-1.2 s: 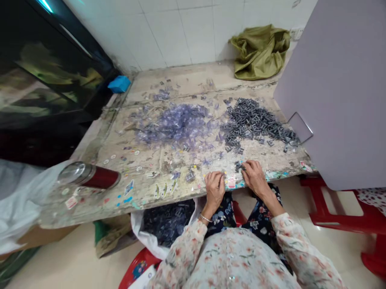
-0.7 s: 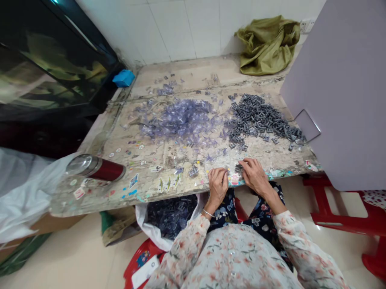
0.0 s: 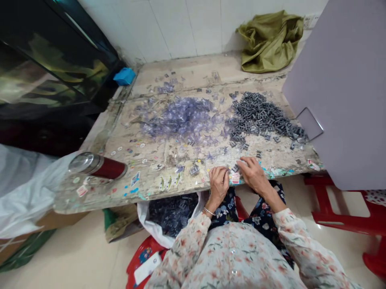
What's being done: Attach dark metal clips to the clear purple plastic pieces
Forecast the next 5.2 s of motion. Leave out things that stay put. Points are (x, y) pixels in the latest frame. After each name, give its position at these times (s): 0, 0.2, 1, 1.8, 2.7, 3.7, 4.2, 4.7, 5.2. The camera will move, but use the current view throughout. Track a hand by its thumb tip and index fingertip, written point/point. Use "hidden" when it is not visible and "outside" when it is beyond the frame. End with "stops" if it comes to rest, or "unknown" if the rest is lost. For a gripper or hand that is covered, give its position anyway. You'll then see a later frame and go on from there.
left hand: (227, 172)/(231, 171) (227, 172)/(230, 171) (230, 173)/(235, 173) (230, 172)/(236, 172) (230, 174)/(236, 172) (231, 174)/(236, 177) (232, 172)/(235, 172) stops
right hand: (244, 167)/(237, 162) (238, 171)/(233, 168) (238, 181)/(233, 176) (237, 180)/(232, 175) (234, 178)/(233, 172) (235, 179)/(232, 174) (238, 176)/(232, 170) (237, 174)/(234, 172) (237, 176)/(234, 174)

